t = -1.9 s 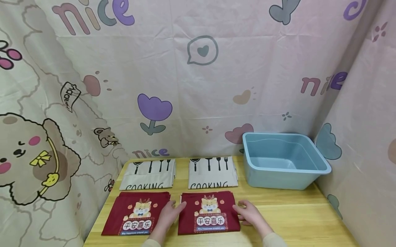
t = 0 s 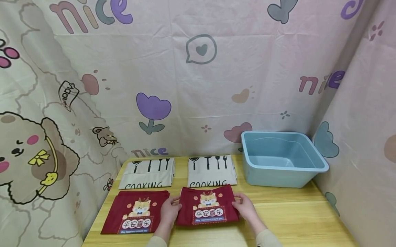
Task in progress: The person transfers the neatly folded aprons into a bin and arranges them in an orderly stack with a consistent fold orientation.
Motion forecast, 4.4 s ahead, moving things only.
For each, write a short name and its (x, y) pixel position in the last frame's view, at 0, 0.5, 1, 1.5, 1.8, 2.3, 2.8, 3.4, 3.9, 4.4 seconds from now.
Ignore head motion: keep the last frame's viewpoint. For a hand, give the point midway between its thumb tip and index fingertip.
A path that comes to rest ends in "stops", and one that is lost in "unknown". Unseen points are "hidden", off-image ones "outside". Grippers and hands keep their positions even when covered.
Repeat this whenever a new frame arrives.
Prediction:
folded red apron with cat print: (208, 205) (208, 196) (213, 181) (226, 169) (237, 162) (257, 156) (271, 150) (280, 147) (284, 144) (285, 142)
left hand: (175, 203) (174, 196) (177, 181) (189, 167) (201, 161) (222, 154) (236, 148) (246, 145) (252, 145) (254, 141)
right hand: (231, 202) (232, 192) (238, 177) (252, 164) (264, 158) (284, 152) (298, 146) (307, 143) (308, 141) (313, 140)

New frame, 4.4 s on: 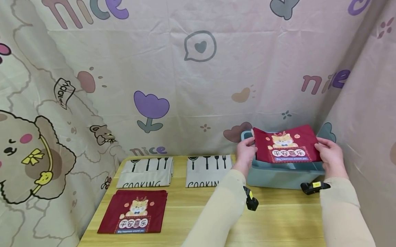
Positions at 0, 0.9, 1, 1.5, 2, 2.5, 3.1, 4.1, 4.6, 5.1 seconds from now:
folded red apron with cat print: (285, 145) (270, 166) stops
left hand: (254, 142) (249, 146) (249, 146) (242, 153) (234, 156) (224, 161) (207, 163) (173, 177) (156, 185) (144, 192)
right hand: (316, 141) (300, 146) (298, 146) (292, 149) (278, 154) (264, 160) (249, 164) (224, 185) (214, 194) (206, 203)

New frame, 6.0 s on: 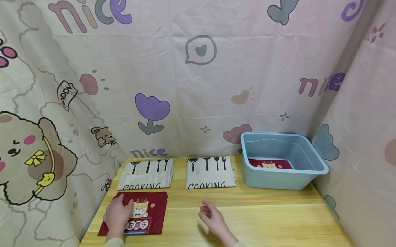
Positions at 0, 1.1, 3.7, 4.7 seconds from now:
left hand: (120, 201) (108, 207) unknown
right hand: (197, 210) (185, 211) (160, 218) (161, 217)

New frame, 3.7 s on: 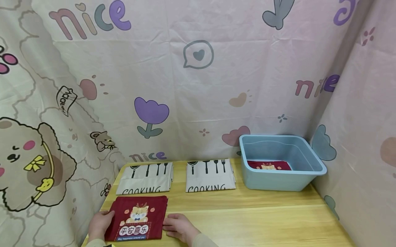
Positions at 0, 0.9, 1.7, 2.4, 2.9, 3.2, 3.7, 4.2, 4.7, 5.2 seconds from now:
folded red apron with cat print: (137, 218) (139, 220) (144, 219) (149, 216) (152, 211) (155, 207) (160, 202) (169, 197) (180, 194) (190, 188)
right hand: (161, 222) (161, 220) (166, 220) (172, 216) (176, 212) (179, 208) (184, 204) (193, 198) (204, 195) (215, 189)

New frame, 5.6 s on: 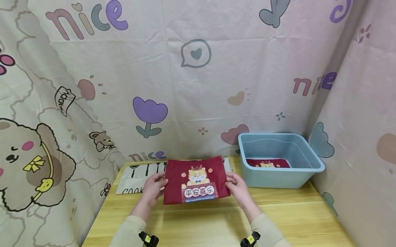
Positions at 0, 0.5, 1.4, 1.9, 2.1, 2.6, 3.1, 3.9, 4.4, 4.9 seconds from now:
folded red apron with cat print: (197, 180) (206, 173) (228, 159) (241, 155) (245, 154) (258, 149) (266, 146) (275, 145) (278, 144) (277, 143)
left hand: (162, 177) (171, 170) (195, 156) (207, 153) (213, 152) (224, 147) (232, 144) (242, 146) (247, 144) (247, 142)
right hand: (222, 181) (233, 172) (258, 160) (269, 155) (274, 153) (285, 150) (293, 145) (301, 144) stops

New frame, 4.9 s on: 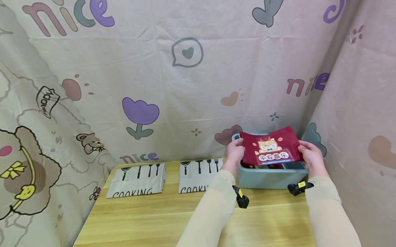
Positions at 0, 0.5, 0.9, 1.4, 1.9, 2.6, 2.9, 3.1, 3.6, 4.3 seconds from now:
folded red apron with cat print: (270, 147) (260, 166) stops
left hand: (241, 143) (234, 148) (231, 153) (225, 161) (221, 168) (210, 178) (204, 179) (200, 180) (190, 184) (182, 189)
right hand: (297, 145) (293, 146) (285, 146) (277, 150) (267, 154) (251, 164) (244, 169) (241, 173) (229, 184) (221, 189)

